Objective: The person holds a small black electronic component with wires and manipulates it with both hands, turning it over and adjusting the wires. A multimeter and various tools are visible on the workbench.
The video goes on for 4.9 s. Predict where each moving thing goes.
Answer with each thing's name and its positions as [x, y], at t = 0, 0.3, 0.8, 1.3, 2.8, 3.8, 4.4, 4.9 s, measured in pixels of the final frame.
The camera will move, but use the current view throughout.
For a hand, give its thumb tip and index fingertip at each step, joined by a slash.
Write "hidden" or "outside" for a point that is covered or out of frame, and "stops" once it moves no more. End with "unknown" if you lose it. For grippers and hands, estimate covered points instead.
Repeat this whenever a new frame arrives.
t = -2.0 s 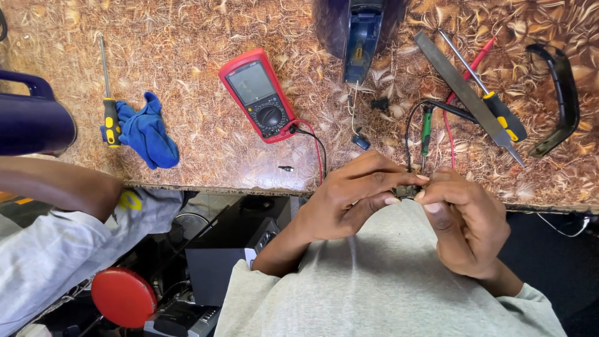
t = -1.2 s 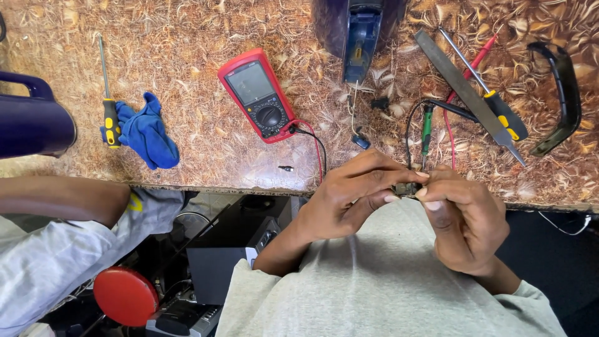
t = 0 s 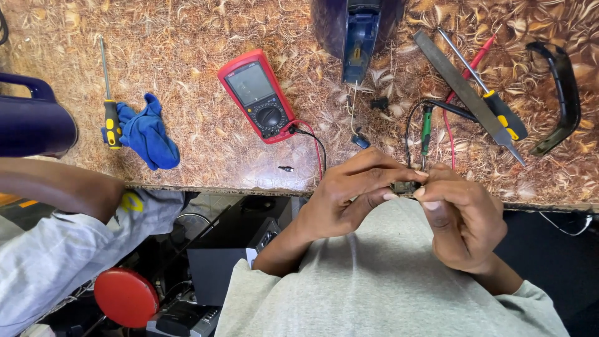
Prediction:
black kettle switch assembly: [405, 187] [407, 187] [407, 189] [407, 188] [412, 199] [401, 251] [409, 206] [406, 214]
thin small metal strip: hidden hidden hidden hidden hidden [429, 252] [436, 217] [419, 227]
left hand: [390, 188]/[417, 175] [391, 191]/[418, 175] [392, 192]/[418, 175] [393, 190]/[419, 174] [393, 202]/[426, 188] [378, 235]/[416, 246] [393, 209]/[417, 195] [398, 218]/[415, 204]
right hand: [430, 200]/[423, 193] [430, 200]/[429, 195] [431, 204]/[428, 195] [431, 201]/[427, 194] [445, 220]/[440, 213] [446, 264]/[441, 253] [458, 226]/[453, 219] [443, 240]/[433, 229]

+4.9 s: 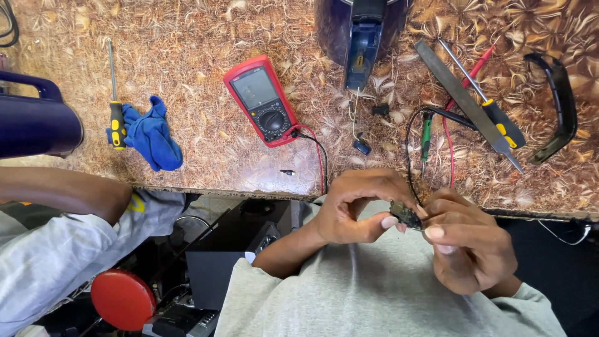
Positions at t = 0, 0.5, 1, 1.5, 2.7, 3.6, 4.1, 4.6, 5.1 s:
black kettle switch assembly: [405, 214] [403, 210] [405, 193] [401, 196] [403, 184] [398, 188] [392, 188] [397, 186] [403, 193]
left hand: [398, 219]/[415, 206] [401, 217]/[414, 204] [394, 201]/[423, 189] [396, 204]/[409, 193] [399, 195]/[409, 191] [394, 197]/[407, 184] [391, 197]/[398, 181] [393, 194]/[406, 181] [392, 202]/[414, 185]
right hand: [442, 241]/[432, 230] [434, 235]/[427, 227] [432, 217]/[426, 207] [424, 222]/[419, 210] [423, 211]/[418, 199] [418, 216]/[412, 202] [413, 216]/[405, 203] [416, 214]/[407, 202] [425, 215]/[420, 207]

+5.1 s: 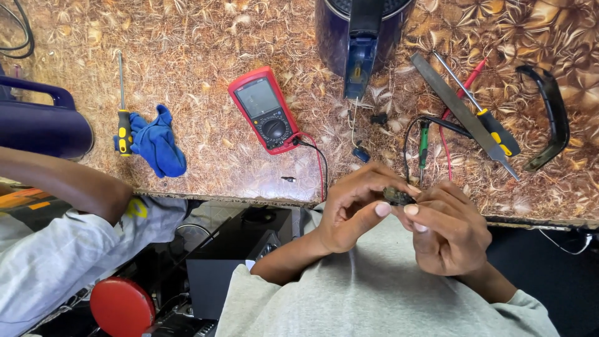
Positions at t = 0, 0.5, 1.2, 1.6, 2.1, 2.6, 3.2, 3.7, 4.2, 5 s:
black kettle switch assembly: [398, 197] [402, 208] [393, 203] [393, 198] [394, 194] [397, 196] [400, 199] stops
right hand: [419, 218]/[415, 210] [427, 222]/[421, 214] [420, 229]/[418, 226] [420, 224]/[420, 219] stops

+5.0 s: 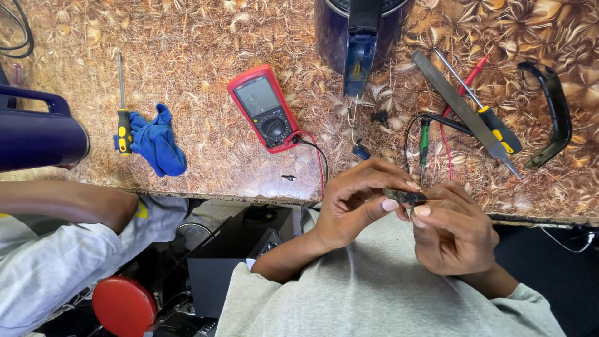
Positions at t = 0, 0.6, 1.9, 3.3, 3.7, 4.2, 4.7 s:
black kettle switch assembly: [405, 197] [404, 202] [401, 193] [390, 191] stops
left hand: [394, 201]/[411, 188] [392, 207]/[407, 192] [391, 198]/[408, 181] [383, 193]/[386, 181] [382, 193]/[386, 184] [384, 190]/[387, 177] [387, 196]/[391, 182]
right hand: [419, 219]/[418, 212] [420, 226]/[420, 223] [420, 226]/[423, 217] [401, 215]/[401, 209] [400, 214]/[398, 207] [401, 202]/[402, 201] [403, 210]/[403, 201]

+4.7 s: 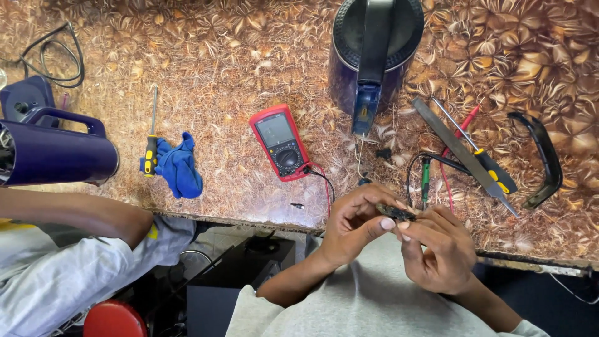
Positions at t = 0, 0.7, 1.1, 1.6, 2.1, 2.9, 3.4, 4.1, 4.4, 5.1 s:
black kettle switch assembly: [395, 213] [393, 216] [392, 218] [392, 217] [405, 218] [403, 220] [402, 217] [356, 190] [360, 189] [346, 194]
left hand: [391, 220]/[395, 207] [385, 221]/[387, 208] [387, 223]/[388, 210] [386, 222]/[390, 210] [387, 223]/[409, 210] [380, 211]/[396, 202] [383, 207]/[386, 214] [340, 184]/[360, 180] [350, 184]/[369, 179] [336, 181]/[351, 181]
right hand: [406, 233]/[406, 225] [402, 236]/[401, 229] [399, 236]/[400, 231] [398, 233]/[400, 231] [418, 242]/[411, 232] [417, 254]/[415, 255] [416, 252]/[414, 251] [434, 173]/[426, 165] [394, 183]/[390, 180] [385, 164]/[388, 150]

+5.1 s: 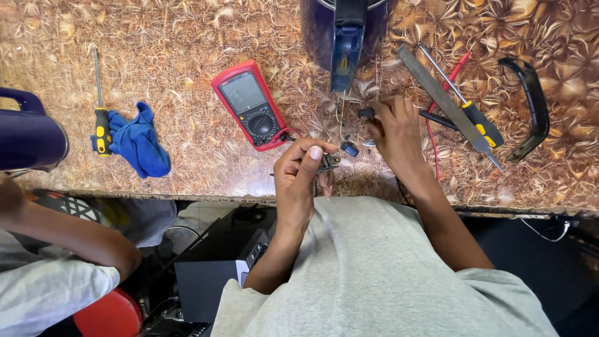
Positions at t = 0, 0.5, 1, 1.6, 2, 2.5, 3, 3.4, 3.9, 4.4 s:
black kettle switch assembly: [327, 162] [331, 155] [351, 158] [357, 163] [359, 164] [370, 175] [371, 179] [372, 180] [373, 180] [369, 172]
small black plastic switch cover: [366, 113] [380, 111] [382, 151] [366, 164] [367, 167] [375, 175] [376, 183] [378, 186] [379, 186] hidden
left hand: [314, 148]/[331, 147] [314, 152]/[338, 140] [353, 172]/[361, 139] [359, 176]/[359, 142] [361, 177]/[358, 150] [362, 181]/[367, 157] [367, 185]/[373, 159] [370, 190]/[371, 161] [368, 189]/[372, 159] [367, 178]/[374, 149]
right hand: [368, 125]/[370, 109] [385, 119]/[380, 108] [388, 160]/[385, 137] [366, 172]/[364, 147] [371, 173]/[371, 151] [371, 183]/[389, 162] [368, 192]/[388, 175] [372, 193]/[387, 174] [371, 194]/[388, 176] [366, 186]/[373, 166]

